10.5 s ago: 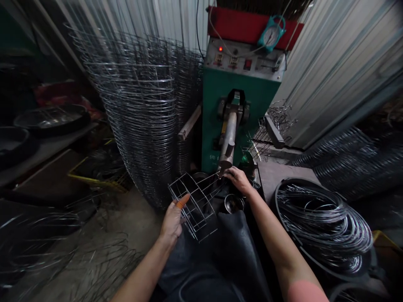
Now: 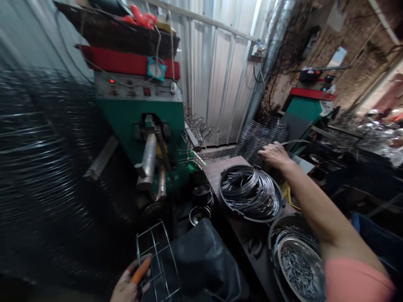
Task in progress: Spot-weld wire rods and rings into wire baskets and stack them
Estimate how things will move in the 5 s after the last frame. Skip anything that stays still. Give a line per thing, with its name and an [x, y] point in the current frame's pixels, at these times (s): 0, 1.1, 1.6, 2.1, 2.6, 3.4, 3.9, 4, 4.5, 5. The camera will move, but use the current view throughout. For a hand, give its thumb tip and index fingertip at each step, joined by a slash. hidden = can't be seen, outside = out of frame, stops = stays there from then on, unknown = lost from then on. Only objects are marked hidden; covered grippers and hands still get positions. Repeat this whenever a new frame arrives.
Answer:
round wire basket frame: hidden [121, 272] [128, 272] [120, 263] [137, 235] [141, 226] [141, 225] [143, 226] [141, 223] [141, 218]
U-shaped wire handle rods: [286, 144] [149, 246] [154, 241] [163, 216] [163, 203] [167, 195] stops
right hand: [260, 157]/[261, 157] [166, 233]/[170, 235] [165, 231]/[166, 231] [181, 199]/[180, 198] [177, 196]/[175, 197] [180, 190]/[178, 191] [179, 188]/[178, 189] [175, 192]/[173, 190] [173, 196]/[172, 196] [175, 194]/[173, 195]

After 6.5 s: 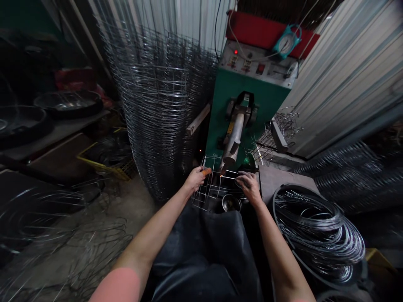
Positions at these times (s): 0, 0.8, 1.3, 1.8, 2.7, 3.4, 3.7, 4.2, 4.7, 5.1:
round wire basket frame: [207, 184] [194, 259] [204, 234] [200, 233] [210, 198] [213, 193] [214, 193] [212, 191] [211, 187] [211, 186]
U-shaped wire handle rods: [230, 175] [248, 195] [248, 191] [239, 216] [238, 186] [238, 176] [238, 176] [237, 173] [237, 170] [235, 168]
left hand: [213, 169]/[209, 171] [187, 216]/[192, 221] [174, 248]/[186, 232] [194, 248]/[187, 224] [212, 196]/[203, 189] [215, 183]/[206, 181] [216, 181]/[207, 179] [215, 182]/[205, 179] [213, 177]/[203, 175] [212, 174]/[203, 173]
right hand: [237, 180]/[235, 181] outside/[233, 287] [239, 250]/[237, 242] [227, 228]/[226, 217] [236, 182]/[238, 182] [235, 172]/[236, 173] [235, 171]/[237, 172] [236, 169]/[235, 170] [233, 165]/[234, 169] [232, 163]/[232, 165]

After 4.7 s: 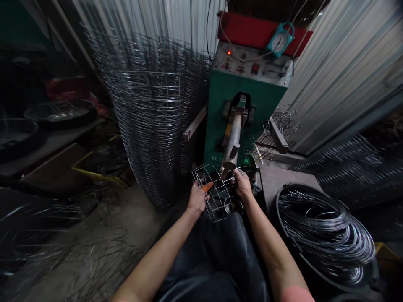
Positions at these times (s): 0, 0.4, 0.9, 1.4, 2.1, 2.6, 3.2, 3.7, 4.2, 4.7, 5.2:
round wire basket frame: [212, 193] [212, 192] [211, 191] [215, 202] [192, 222] [186, 258] outside [196, 300] [208, 278] [215, 267] [210, 278]
U-shaped wire handle rods: [237, 174] [236, 171] [235, 174] [238, 181] [240, 200] [241, 205] [232, 185] [216, 185] [221, 180] stops
left hand: [214, 183]/[203, 180] [213, 179]/[203, 178] [213, 178]/[203, 177] [217, 187]/[207, 185] [179, 212]/[180, 200] [151, 225]/[170, 202] [190, 203]/[204, 174] [202, 192]/[207, 182] [205, 187]/[215, 177] stops
right hand: [234, 168]/[235, 172] [232, 166]/[232, 168] [232, 167]/[234, 170] [237, 175]/[238, 178] [265, 215]/[269, 202] [283, 230]/[272, 222] [264, 204]/[255, 192] [232, 194]/[226, 188] [234, 189]/[226, 183] [233, 185]/[227, 182] [233, 185]/[227, 183]

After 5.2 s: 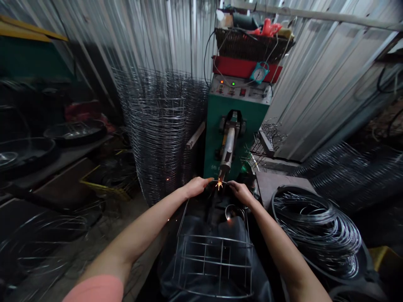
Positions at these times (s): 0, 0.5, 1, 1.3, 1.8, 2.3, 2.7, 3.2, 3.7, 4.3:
round wire basket frame: [213, 266] [208, 264] [213, 255] [212, 256] [210, 263] [203, 269] [197, 257] [199, 263] [192, 297] [192, 245]
U-shaped wire handle rods: [219, 181] [218, 181] [220, 181] [220, 181] [220, 181] [218, 183] [220, 184] [219, 185] [221, 190] [220, 200]
left hand: [205, 185]/[214, 178] [206, 185]/[214, 178] [206, 183]/[214, 178] [209, 183]/[215, 178] [209, 185]/[215, 179] [165, 229]/[167, 235] [168, 265]/[181, 259] [166, 278]/[174, 258] [156, 292]/[156, 265] [192, 249]/[177, 227]
right hand: [230, 185]/[225, 184] [230, 185]/[228, 187] [232, 185]/[232, 189] [233, 186]/[233, 190] [232, 186]/[232, 191] [323, 278]/[321, 277] outside outside outside [238, 207]/[237, 213]

